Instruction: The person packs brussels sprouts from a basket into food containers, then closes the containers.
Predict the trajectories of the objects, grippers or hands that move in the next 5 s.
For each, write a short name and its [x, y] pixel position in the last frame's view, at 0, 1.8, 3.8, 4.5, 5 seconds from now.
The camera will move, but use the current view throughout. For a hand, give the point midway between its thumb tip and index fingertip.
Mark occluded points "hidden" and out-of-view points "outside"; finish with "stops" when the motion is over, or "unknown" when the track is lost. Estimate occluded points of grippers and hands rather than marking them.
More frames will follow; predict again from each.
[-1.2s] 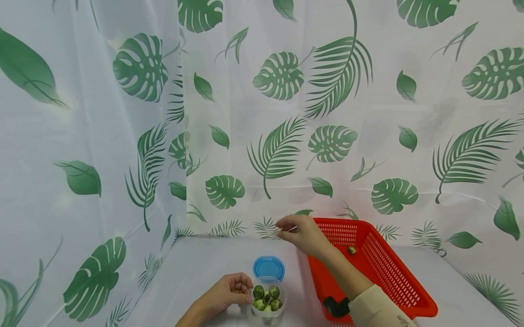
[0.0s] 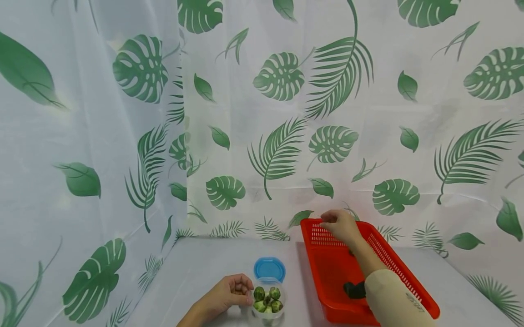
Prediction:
right hand: [329, 220] [355, 250] [355, 259] [355, 261] [352, 254]

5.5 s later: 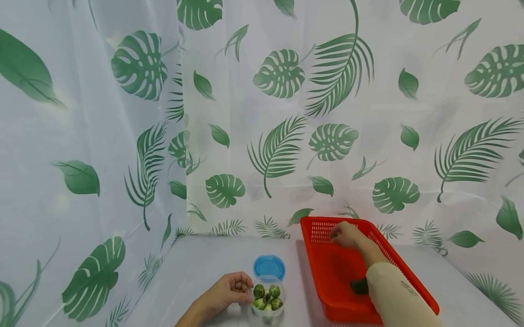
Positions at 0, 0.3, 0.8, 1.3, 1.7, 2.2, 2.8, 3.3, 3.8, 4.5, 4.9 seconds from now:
green brussels sprout: [335, 233] [324, 224] [309, 218] [299, 218] [295, 219] [290, 226] [282, 237] [275, 251] [272, 260] [269, 275] [268, 284]
right hand: [338, 238] [327, 229] [311, 221] [302, 220] [298, 220] [294, 225] [288, 238] [281, 251] [278, 259] [276, 274] [274, 284]

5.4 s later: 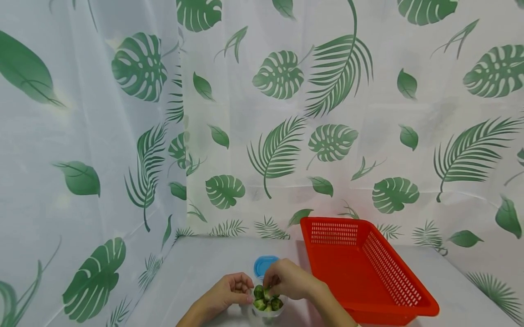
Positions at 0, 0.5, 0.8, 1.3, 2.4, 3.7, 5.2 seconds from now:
blue plastic container lid: [269, 268] [269, 268] [269, 268] [269, 268] [269, 267] [268, 252] [268, 279]
left hand: [262, 291] [262, 291] [261, 292] [261, 272] [268, 263] [263, 247] [265, 268]
right hand: [274, 291] [276, 294] [267, 276] [273, 252] [287, 262] [290, 248] [281, 260]

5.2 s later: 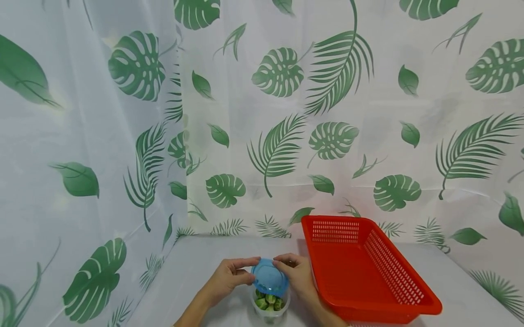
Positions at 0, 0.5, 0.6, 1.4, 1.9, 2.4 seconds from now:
blue plastic container lid: [269, 278] [268, 290] [268, 290] [269, 296] stops
left hand: [266, 268] [268, 279] [268, 280] [269, 285] [269, 287] [269, 289]
right hand: [283, 259] [280, 266] [280, 267] [276, 274] stops

